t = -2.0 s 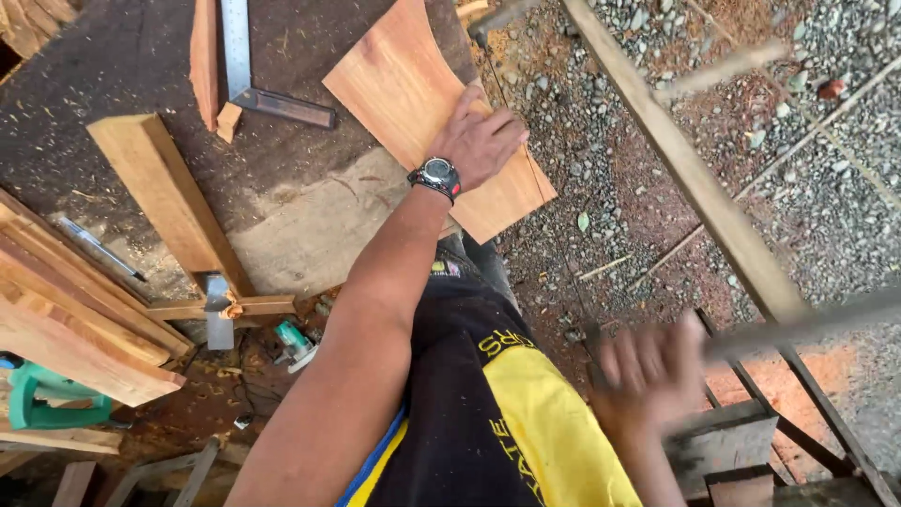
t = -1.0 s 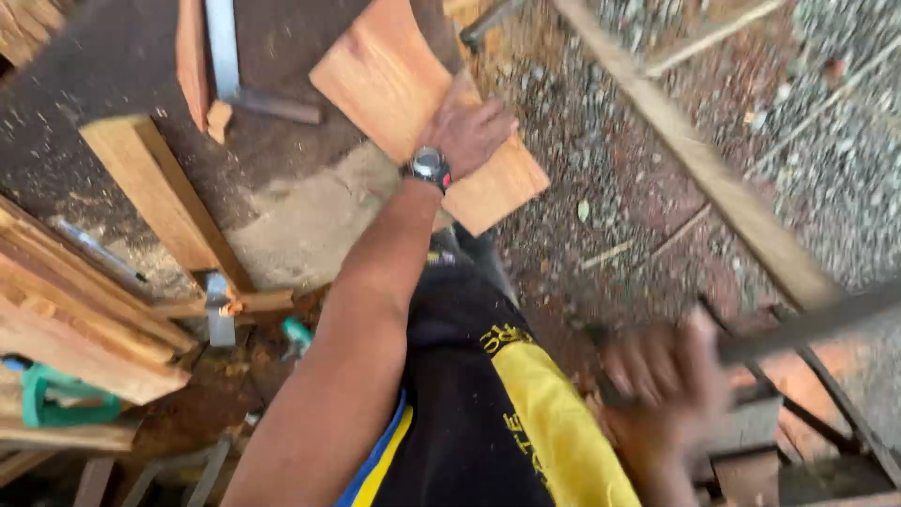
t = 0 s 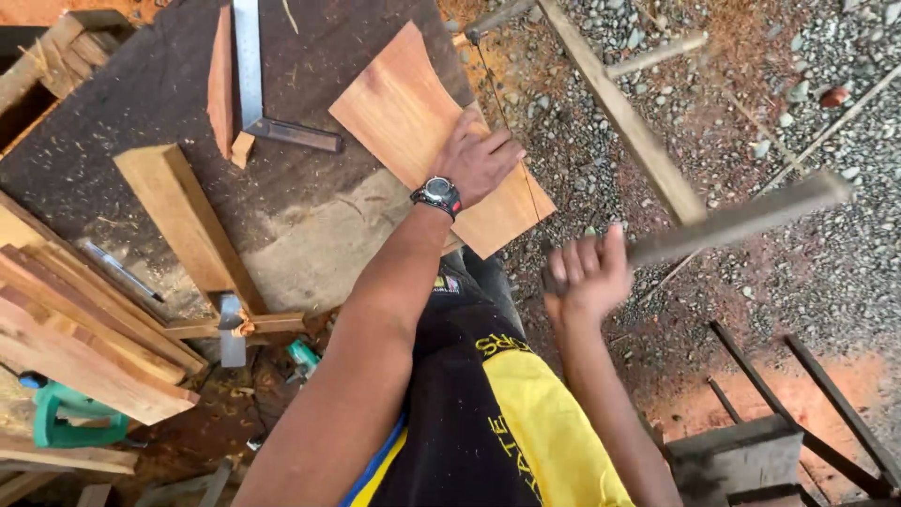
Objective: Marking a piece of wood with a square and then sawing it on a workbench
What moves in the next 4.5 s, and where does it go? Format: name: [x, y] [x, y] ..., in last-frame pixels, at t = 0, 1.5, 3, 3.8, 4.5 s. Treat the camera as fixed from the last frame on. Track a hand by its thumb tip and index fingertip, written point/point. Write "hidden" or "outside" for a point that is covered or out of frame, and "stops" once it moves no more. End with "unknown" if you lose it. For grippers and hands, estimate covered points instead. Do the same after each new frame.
wooden frame bow saw: [624, 120] [686, 174] [650, 134] [649, 126] [655, 93]
left hand: [520, 157]/[515, 146] [517, 153]/[514, 143] [519, 150]/[517, 142] [520, 136]/[516, 134] [510, 130]/[506, 131]
right hand: [630, 241]/[611, 277] [732, 386]/[707, 443] [633, 222]/[626, 253] [621, 197]/[613, 227] [615, 162]/[615, 196]

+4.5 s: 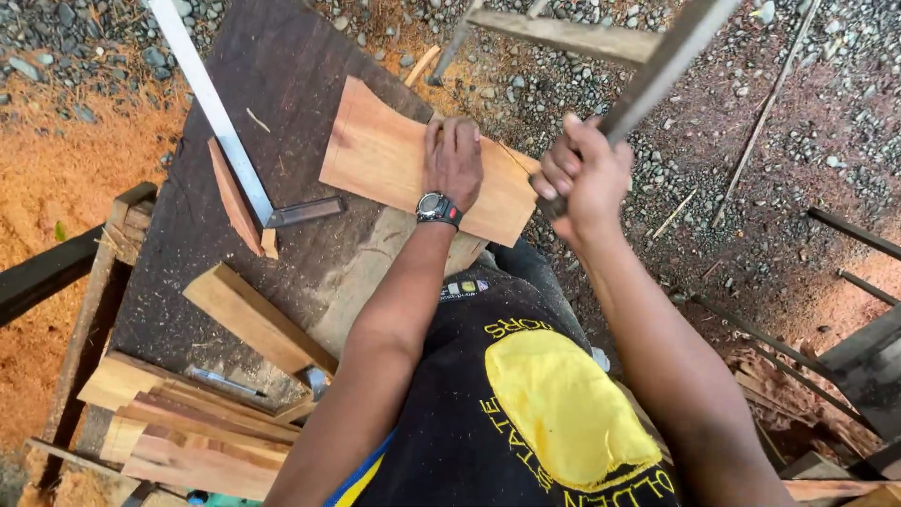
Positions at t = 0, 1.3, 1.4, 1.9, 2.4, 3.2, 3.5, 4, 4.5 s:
wooden board with a curved edge: [425, 165] [485, 179] [485, 176] [485, 172] [473, 157] [464, 154] stops
wooden frame bow saw: [570, 39] [824, 158] [791, 147] [666, 67] [467, 3] outside outside outside outside
left hand: [478, 131]/[475, 133] [438, 123]/[434, 147] [440, 132]/[425, 140] [468, 135]/[445, 113] [460, 148]/[441, 104] [456, 140]/[454, 134] [459, 155]/[454, 151] stops
right hand: [567, 117]/[583, 146] [843, 317]/[837, 350] [821, 314]/[818, 348] [745, 266]/[722, 308] [567, 133]/[573, 197] [541, 87]/[496, 125] [547, 87]/[526, 113] [554, 95]/[531, 123] [567, 52]/[531, 87]

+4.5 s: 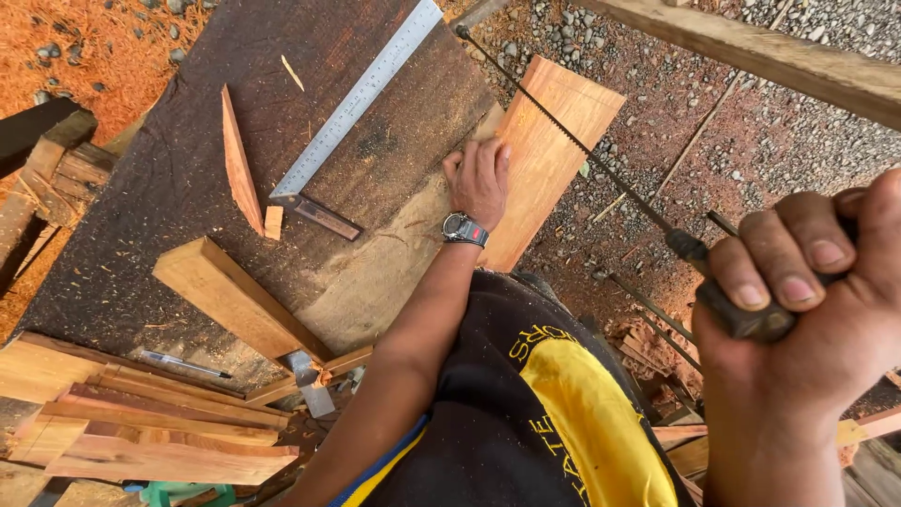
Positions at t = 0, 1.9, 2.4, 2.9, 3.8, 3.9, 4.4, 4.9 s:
wooden board with a curved edge: [542, 158] [544, 157] [545, 153] [545, 152] [522, 221] [522, 221] [544, 144] [552, 141]
wooden frame bow saw: [746, 54] hidden hidden [752, 59] [725, 123] [724, 149] [769, 118] [787, 69]
left hand: [509, 148]/[501, 141] [508, 151]/[499, 143] [508, 151]/[500, 143] [511, 148]/[502, 139] [785, 309]/[746, 301] [786, 300]/[752, 296] [526, 120]/[513, 107] [524, 112]/[534, 74]

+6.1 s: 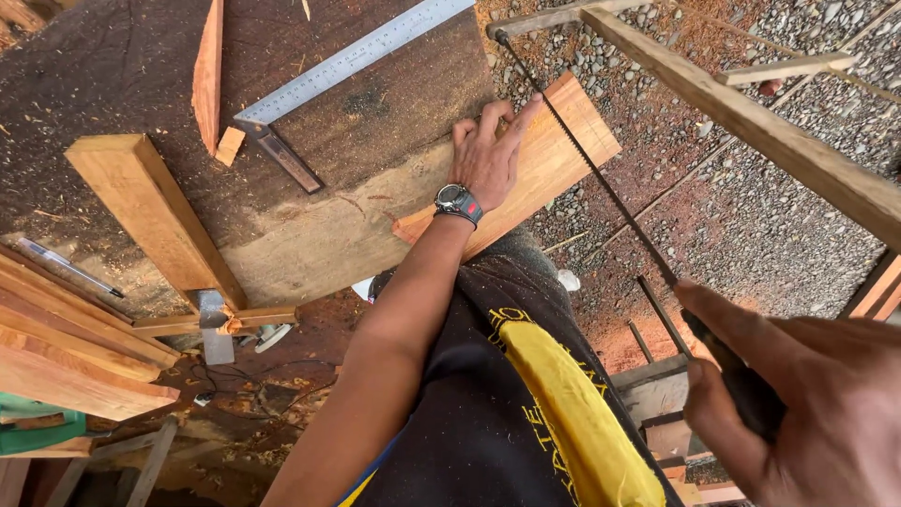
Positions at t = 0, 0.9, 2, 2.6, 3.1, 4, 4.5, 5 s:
wooden frame bow saw: [732, 115] [731, 116] [734, 108] [740, 122] [742, 124] [725, 129] [710, 149] [745, 162]
right hand: [695, 367]/[680, 288] [668, 337]/[656, 265] [641, 296]/[639, 230] [650, 333]/[644, 262] [659, 354]/[652, 276] [652, 299]/[651, 245] [657, 299]/[647, 238] [697, 390]/[682, 311]

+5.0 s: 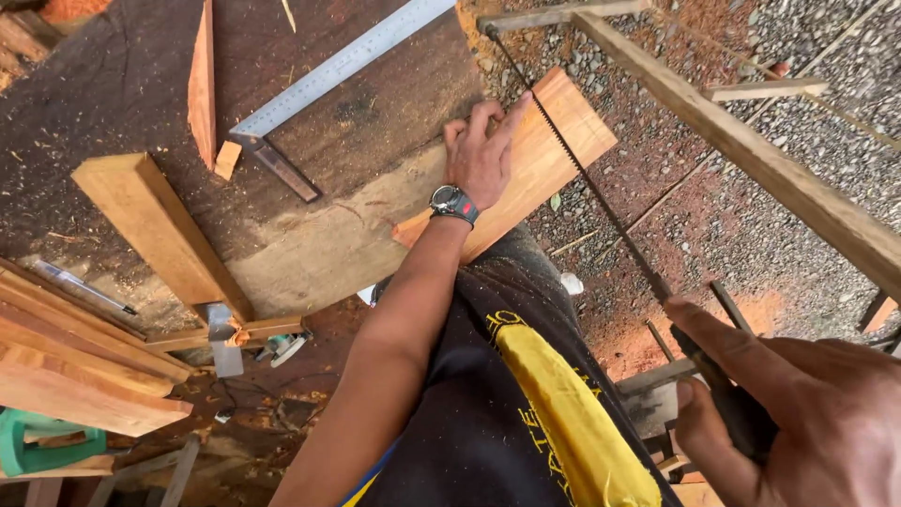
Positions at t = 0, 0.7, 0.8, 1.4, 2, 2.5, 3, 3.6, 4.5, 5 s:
wooden frame bow saw: [725, 137] [686, 109] [689, 137] [659, 106] [637, 96] [658, 68] [636, 74] [640, 54] [724, 88] [689, 40]
left hand: [506, 136]/[527, 92] [509, 132]/[528, 95] [506, 130]/[525, 93] [495, 128]/[502, 109] [493, 127]/[502, 109] [580, 159]/[612, 123] [583, 174]/[593, 136] [498, 156]/[480, 131] [507, 200]/[511, 202] [508, 203]/[507, 202]
right hand: [688, 376]/[670, 294] [629, 267]/[628, 215] [652, 301]/[642, 243] [599, 226]/[599, 176] [592, 178]/[595, 148] [575, 174]/[590, 161] [668, 160]/[648, 146] [647, 134]/[638, 181] [682, 255]/[677, 302] [639, 174]/[623, 219]

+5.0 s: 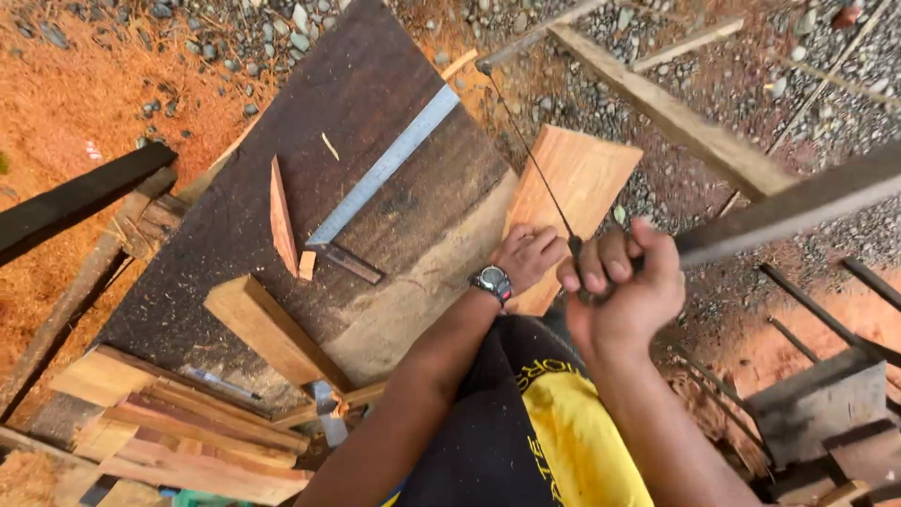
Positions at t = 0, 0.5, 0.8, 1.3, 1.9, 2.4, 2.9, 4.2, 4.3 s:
wooden frame bow saw: [662, 110] [675, 146] [667, 141] [638, 102] [625, 93] [642, 131] [705, 161] [678, 138] [619, 110]
right hand: [651, 233]/[647, 277] [722, 319]/[720, 375] [707, 305]/[712, 366] [647, 231]/[650, 271] [639, 224]/[642, 264] [681, 265]/[694, 323] [795, 410]/[787, 450] [722, 330]/[724, 375] [627, 233]/[639, 279]

